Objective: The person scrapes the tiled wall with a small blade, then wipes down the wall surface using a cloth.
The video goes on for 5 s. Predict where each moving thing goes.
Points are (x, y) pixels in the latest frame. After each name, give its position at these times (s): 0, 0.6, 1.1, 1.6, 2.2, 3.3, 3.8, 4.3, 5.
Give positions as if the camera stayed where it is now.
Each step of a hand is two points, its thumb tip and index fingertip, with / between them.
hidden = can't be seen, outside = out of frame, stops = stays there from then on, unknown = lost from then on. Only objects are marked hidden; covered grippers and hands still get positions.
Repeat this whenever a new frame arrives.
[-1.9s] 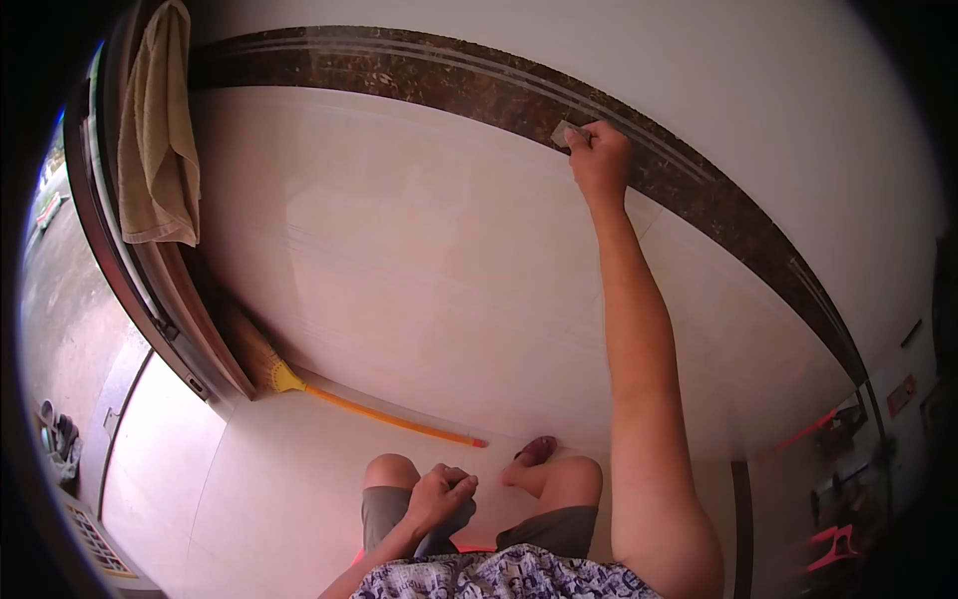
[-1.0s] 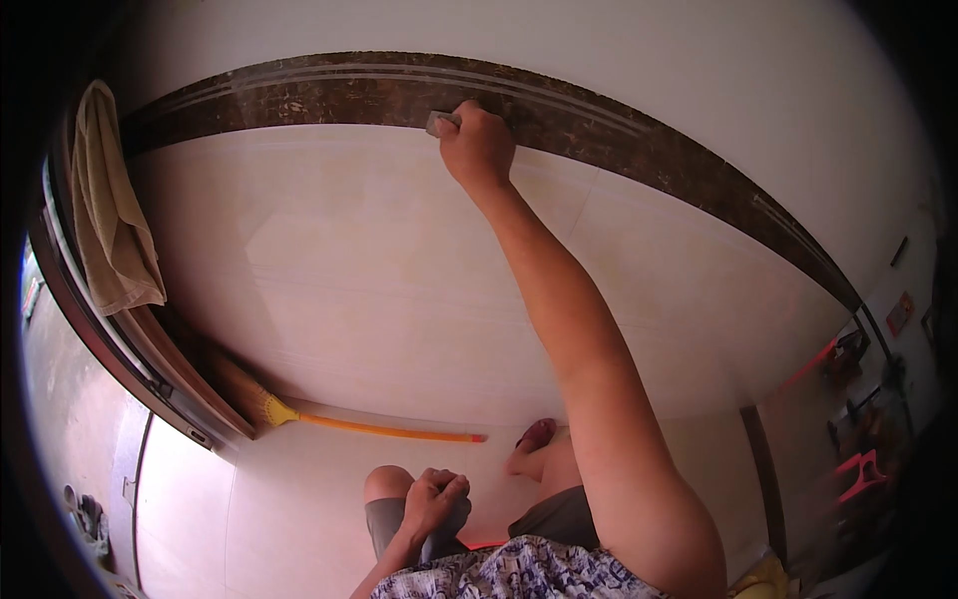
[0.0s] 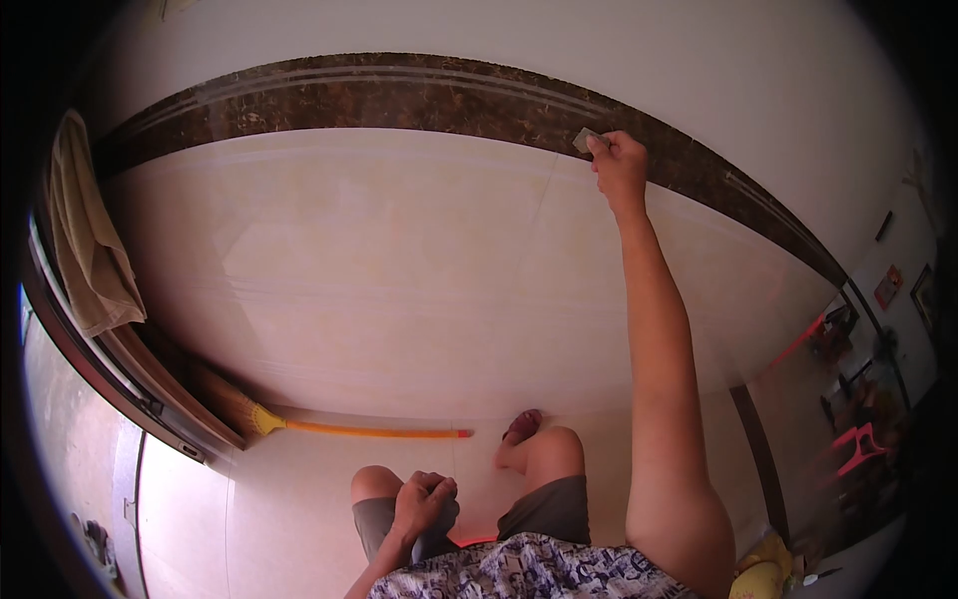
small metal scraper blade: (585, 141) (601, 143) (509, 122) (463, 120) (687, 185) (565, 106) (451, 86) (302, 101) (281, 97)
left hand: (452, 485)/(453, 489) (455, 487)/(455, 491) (452, 485)/(451, 488) (455, 487)/(454, 488) (456, 488)/(455, 489) (459, 489)/(458, 491) (451, 486)/(450, 484) (436, 479)/(437, 477) (436, 479)/(437, 477)
right hand: (588, 140)/(595, 145) (604, 142)/(607, 150) (507, 123)/(522, 128) (463, 120)/(481, 124) (690, 183)/(688, 191) (567, 104)/(577, 110) (449, 84)/(466, 83) (299, 100)/(319, 91) (279, 91)/(297, 86)

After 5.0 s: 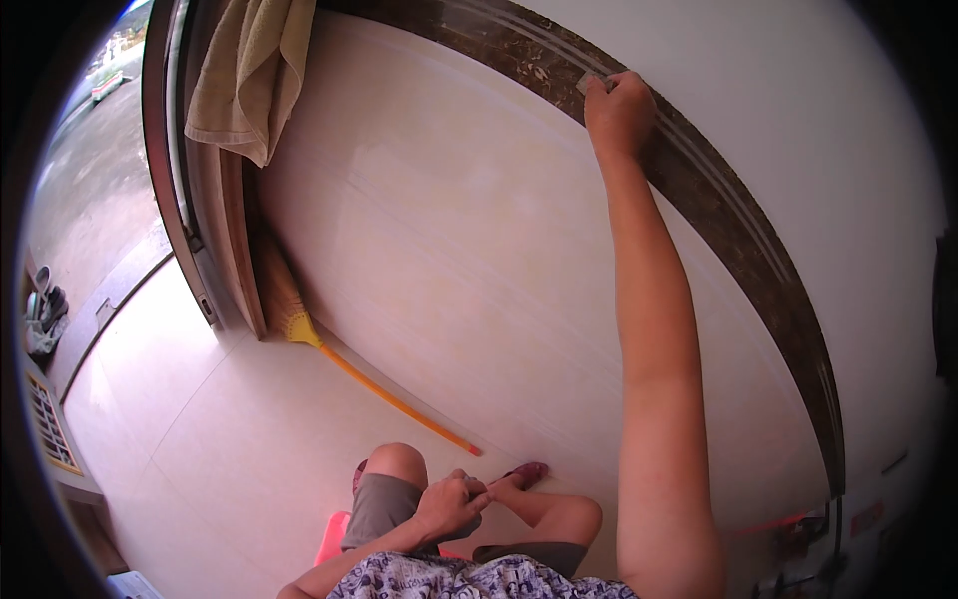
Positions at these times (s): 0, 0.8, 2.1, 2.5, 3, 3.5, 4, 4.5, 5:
small metal scraper blade: (590, 84) (562, 70) (498, 54) (513, 19) (508, 36) (473, 17) (509, 44) (491, 33) (464, 45)
gray cleaning cloth: (461, 527) (460, 524) (454, 516) (451, 514) (451, 509) (449, 510) (455, 518) (450, 513) (450, 509)
left hand: (492, 498)/(486, 494) (487, 493)/(483, 490) (480, 483)/(476, 479) (476, 479)/(474, 478) (471, 472)/(468, 470) (470, 473)/(468, 471) (478, 480)/(476, 477) (472, 474)/(470, 473) (472, 474)/(469, 473)
right hand: (594, 78)/(609, 87) (566, 65)/(581, 77) (500, 51)/(515, 58) (522, 18)/(533, 26) (514, 36)/(526, 43) (482, 16)/(495, 20) (513, 41)/(527, 46) (492, 27)/(509, 43) (467, 38)/(485, 37)

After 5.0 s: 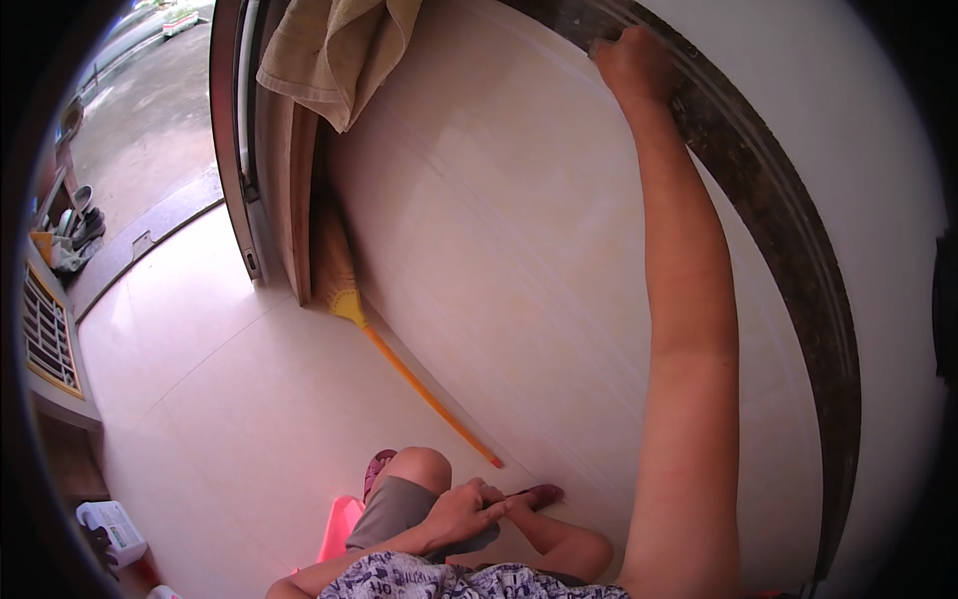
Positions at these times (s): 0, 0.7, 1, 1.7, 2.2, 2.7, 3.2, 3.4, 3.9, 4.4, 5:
small metal scraper blade: (597, 49) (568, 340) (535, 489) (524, 517) (504, 495) (503, 501) (496, 495) (492, 488) stops
gray cleaning cloth: (476, 538) (490, 536) (506, 545) (539, 538) (728, 515) (825, 460) (805, 299) (761, 206) (652, 85) (750, 216) (775, 303)
left hand: (509, 508)/(504, 505) (511, 496)/(515, 509) (515, 502)/(523, 509) (513, 501)/(544, 512) (496, 482)/(523, 494) (497, 484)/(515, 501) (489, 478)/(507, 497) (482, 470)/(501, 487) (476, 461)/(501, 477) (481, 467)/(501, 486) (477, 469)/(495, 490)
right hand: (603, 42)/(622, 47) (578, 344)/(577, 352) (547, 490)/(543, 491) (521, 546)/(565, 528) (747, 502)/(762, 494) (837, 444)/(850, 460) (765, 261)/(806, 238) (704, 160)/(736, 126) (596, 63)/(584, 29) (692, 203)/(711, 157) (738, 297)/(768, 258)

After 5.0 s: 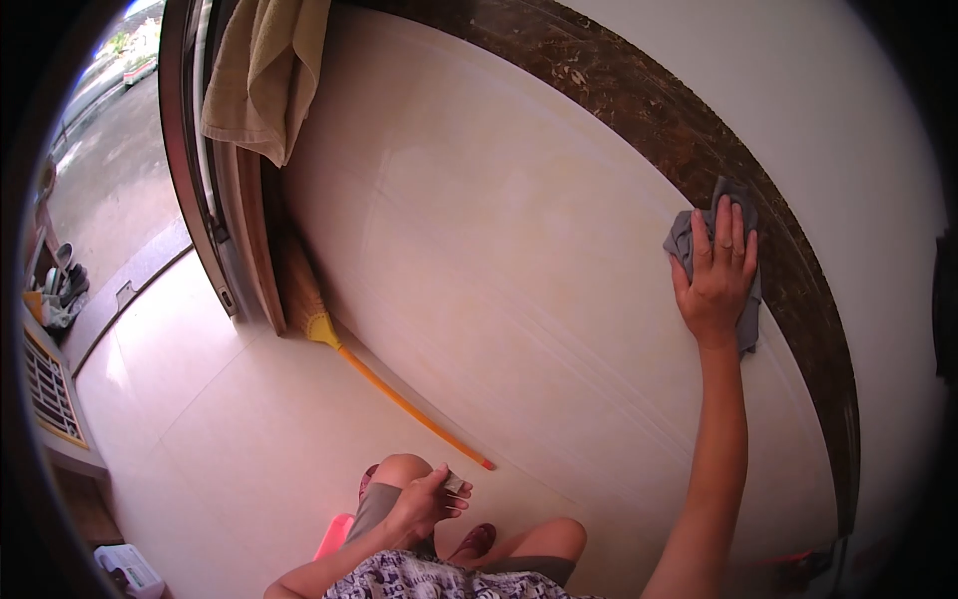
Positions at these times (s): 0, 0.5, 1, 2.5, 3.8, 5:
small metal scraper blade: (454, 484) (434, 467) (436, 467) (441, 472) (452, 483) (452, 483)
gray cleaning cloth: (718, 258) (557, 51) (506, 121) (526, 154) (598, 257) (639, 226)
left hand: (444, 468)/(465, 488) (420, 449)/(444, 469) (424, 451)/(442, 469) (428, 454)/(443, 473) (444, 463)/(459, 485) (443, 462)/(460, 485)
right hand: (678, 258)/(699, 211) (485, 41)/(479, 9) (460, 124)/(446, 99) (474, 156)/(469, 125) (556, 266)/(558, 219) (589, 199)/(637, 176)

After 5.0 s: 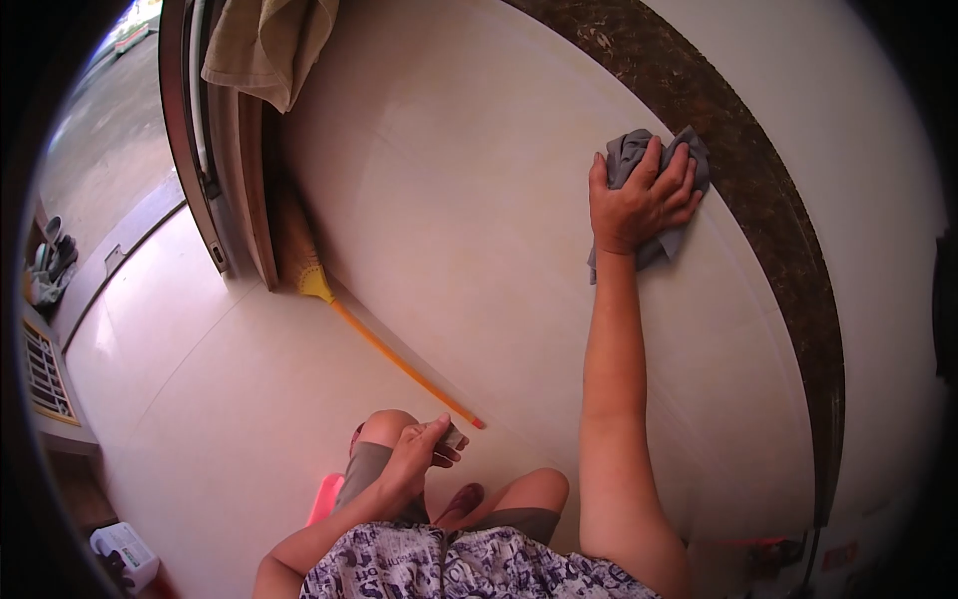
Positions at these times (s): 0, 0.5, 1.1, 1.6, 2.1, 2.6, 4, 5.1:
gray cleaning cloth: (653, 187) (647, 184) (645, 185) (572, 307) (697, 270) (557, 50) (529, 61) (628, 379)
left hand: (443, 415)/(459, 440) (440, 413)/(456, 437) (440, 414)/(455, 437) (440, 413)/(455, 436) (443, 412)/(458, 431) (427, 404)/(448, 425) (430, 404)/(447, 429) (440, 408)/(453, 435)
right hand: (604, 156)/(655, 139) (611, 159)/(650, 139) (606, 155)/(650, 137) (547, 307)/(538, 282) (668, 256)/(696, 225) (507, 58)/(500, 19) (483, 74)/(473, 40) (608, 382)/(596, 363)

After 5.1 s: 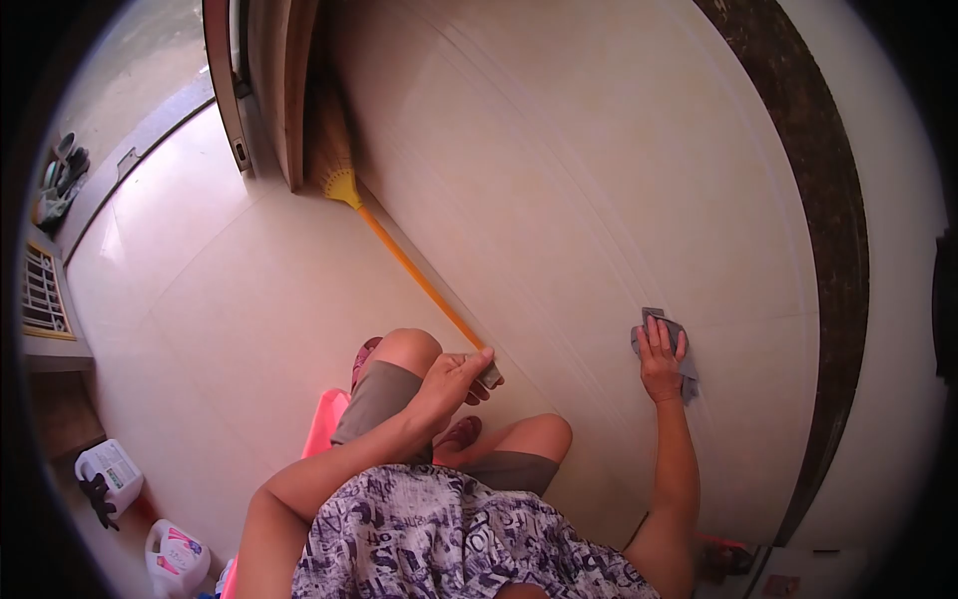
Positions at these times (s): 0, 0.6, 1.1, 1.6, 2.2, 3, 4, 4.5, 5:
small metal scraper blade: (488, 374) (487, 370) (481, 353) (478, 343) (535, 146) (530, 130) (546, 112) (547, 118) (545, 103)
gray cleaning cloth: (665, 352) (590, 182) (708, 327) (784, 282) (787, 277) (779, 277) stops
left hand: (487, 348)/(494, 380) (486, 347)/(493, 377) (489, 356)/(491, 374) (484, 350)/(484, 353) (538, 142)/(546, 157) (531, 132)/(541, 142) (542, 110)/(557, 124) (544, 116)/(560, 129) (542, 106)/(559, 121)
right hand: (644, 350)/(638, 328) (564, 188)/(552, 161) (694, 326)/(704, 300) (767, 254)/(794, 241) (781, 249)/(806, 241) (778, 244)/(807, 239) unknown

